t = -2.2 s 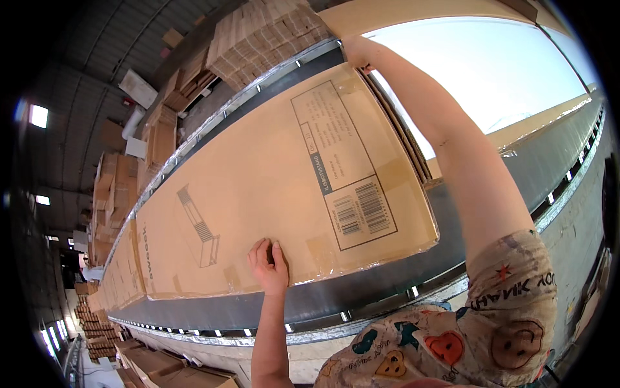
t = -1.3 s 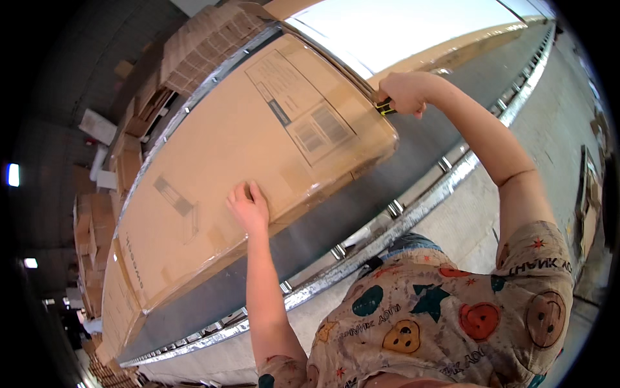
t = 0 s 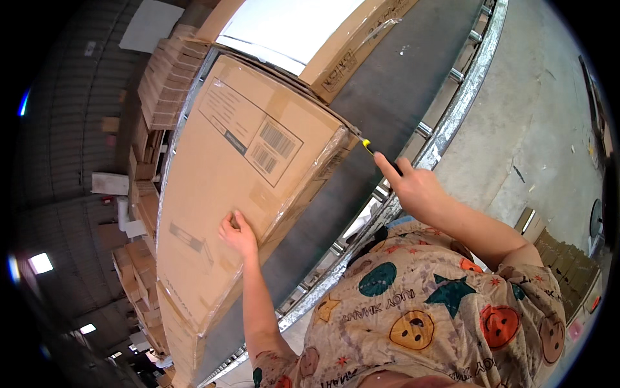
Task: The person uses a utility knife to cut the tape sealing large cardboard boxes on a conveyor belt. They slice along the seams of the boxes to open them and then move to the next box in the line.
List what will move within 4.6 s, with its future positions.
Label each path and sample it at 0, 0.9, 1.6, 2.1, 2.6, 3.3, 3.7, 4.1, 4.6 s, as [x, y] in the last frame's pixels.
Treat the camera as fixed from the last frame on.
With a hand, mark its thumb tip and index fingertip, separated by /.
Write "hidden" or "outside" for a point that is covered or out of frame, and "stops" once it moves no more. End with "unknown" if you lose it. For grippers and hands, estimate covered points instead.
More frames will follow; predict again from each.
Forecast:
yellow and black utility knife: [378, 156] [400, 148] [325, 40] [235, 48] [240, 44] [390, 161] [374, 159] [361, 167] [302, 217]
left hand: [238, 213]/[231, 213] [325, 110]/[318, 112] [337, 108]/[332, 101] [343, 107]/[339, 106] [339, 106]/[333, 105] [237, 264]/[219, 262] [237, 263]/[219, 263] [236, 268]/[218, 266] [242, 317]/[239, 306]
right hand: [402, 187]/[382, 155] [411, 170]/[414, 151] [350, 53]/[343, 42] [228, 49]/[229, 47] [234, 45]/[235, 44] [396, 173]/[398, 150] [373, 163]/[375, 144] [360, 169]/[359, 160] [297, 215]/[298, 213]

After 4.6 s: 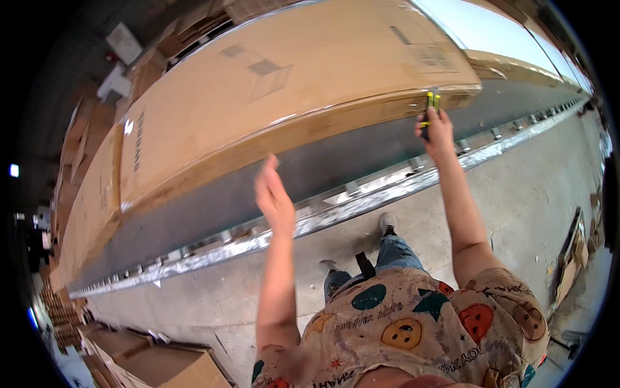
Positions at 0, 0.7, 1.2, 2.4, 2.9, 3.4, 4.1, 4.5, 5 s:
yellow and black utility knife: [430, 112] [299, 136] [272, 158] [130, 226] [117, 198] [129, 110] [136, 99] [136, 99] [130, 111]
left hand: [271, 172]/[272, 159] [225, 315]/[230, 311] [153, 274]/[159, 273] [91, 192]/[94, 187] [102, 195]/[103, 193] stops
right hand: [430, 106]/[426, 108] [295, 129]/[298, 130] [267, 153]/[270, 155] [125, 228]/[133, 218] [115, 210]/[119, 194] [128, 111]/[132, 109] [134, 98]/[137, 98] [133, 100]/[137, 98] [127, 112]/[131, 107]

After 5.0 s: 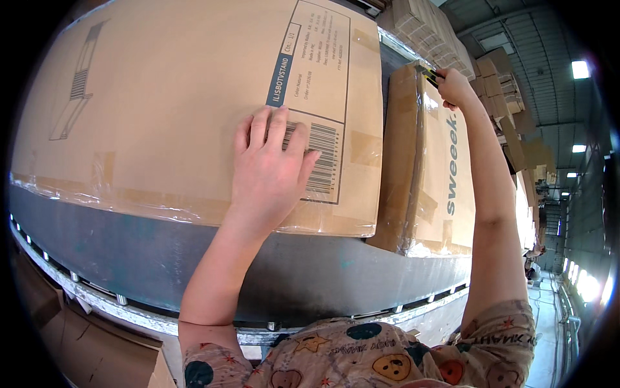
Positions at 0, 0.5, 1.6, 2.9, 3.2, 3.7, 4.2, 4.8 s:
yellow and black utility knife: [433, 78] [425, 73] [431, 132] [395, 276] [418, 287] [404, 249] [398, 311] [465, 250]
long flat cardboard box: [465, 170] [465, 170] [465, 170] [469, 194] [464, 191] [467, 189] [465, 191] [457, 192]
left hand: [312, 153]/[303, 127] [313, 155]/[304, 128] [309, 135]/[296, 115] [409, 190]/[402, 185] [412, 182]/[405, 177] [413, 175]/[402, 173] [376, 187]/[377, 173] [363, 230]/[390, 184]
right hand: [439, 81]/[434, 74] [429, 75]/[425, 70] [446, 141]/[444, 150] [390, 308]/[405, 280] [415, 310]/[430, 288] [410, 281]/[412, 258] [397, 325]/[409, 304] [466, 251]/[459, 246]

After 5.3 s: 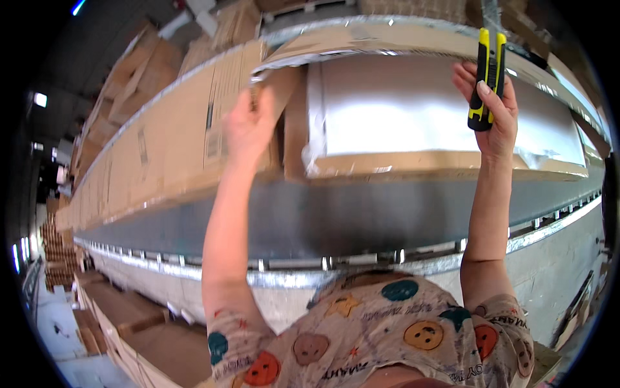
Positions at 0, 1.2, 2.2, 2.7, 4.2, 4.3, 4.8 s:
yellow and black utility knife: [487, 76] [326, 57] [220, 119] [215, 122] [319, 330] [342, 346] [327, 327]
long flat cardboard box: [431, 116] [473, 113] stops
long flat cardboard box: [160, 141] [156, 180] [170, 156] [206, 155] [202, 212] [194, 218] [193, 213]
left hand: [267, 96]/[255, 94] [268, 164]/[257, 151] [162, 158]/[161, 157] [171, 98]/[171, 100] [191, 223]/[189, 209] [195, 243]/[191, 227] [196, 239]/[190, 225]
right hand: [482, 84]/[479, 67] [315, 74]/[327, 67] [230, 126]/[231, 119] [222, 135]/[226, 126] [303, 324]/[311, 317] [328, 340]/[332, 337] [327, 326]/[328, 322]

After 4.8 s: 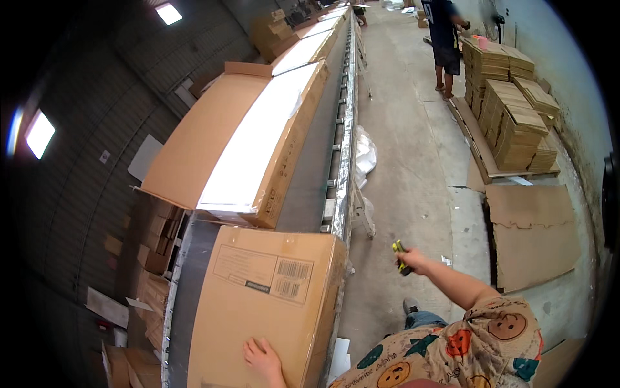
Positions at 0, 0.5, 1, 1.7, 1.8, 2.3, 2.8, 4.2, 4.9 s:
yellow and black utility knife: [400, 256] [374, 206] [178, 371] [325, 229] [300, 232] [241, 221] [231, 221] [369, 239] [373, 255]
left hand: [264, 341]/[251, 340] [289, 387]/[273, 376] outside [270, 382]/[257, 375] [271, 356]/[259, 347] [274, 292]/[260, 286] [274, 292]/[261, 286] [296, 234]/[289, 237] [293, 240]/[292, 239]
right hand: [395, 253]/[396, 255] [367, 205]/[369, 207] [179, 376]/[169, 354] [331, 239]/[324, 224] [308, 239]/[299, 227] [252, 222]/[247, 220] [241, 225]/[240, 224] [384, 249]/[374, 233] [388, 263]/[377, 252]

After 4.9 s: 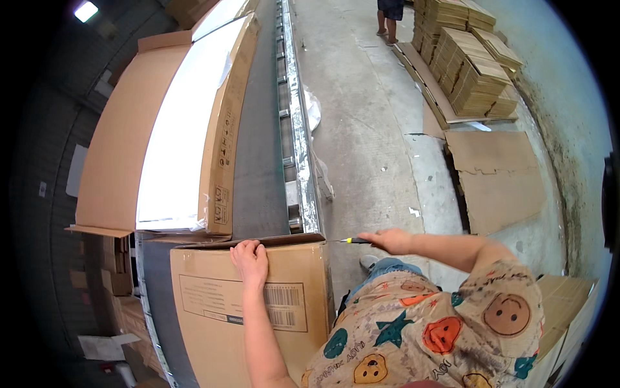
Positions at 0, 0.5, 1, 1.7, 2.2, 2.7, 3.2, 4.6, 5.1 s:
yellow and black utility knife: [356, 241] [244, 223] [178, 240] [235, 247] [365, 248] [391, 251] [384, 261] [397, 352] outside
left hand: [260, 247]/[258, 244] [270, 237]/[270, 239] [271, 239]/[263, 236] [282, 255]/[276, 245] [276, 252]/[270, 242] [336, 348]/[315, 343] [351, 383]/[328, 387] outside outside
right hand: [376, 246]/[360, 237] [265, 228]/[250, 213] [189, 239]/[185, 235] [245, 240]/[237, 236] [376, 248]/[367, 241] [392, 244]/[386, 252] [389, 256]/[375, 248] [390, 356]/[393, 352] outside

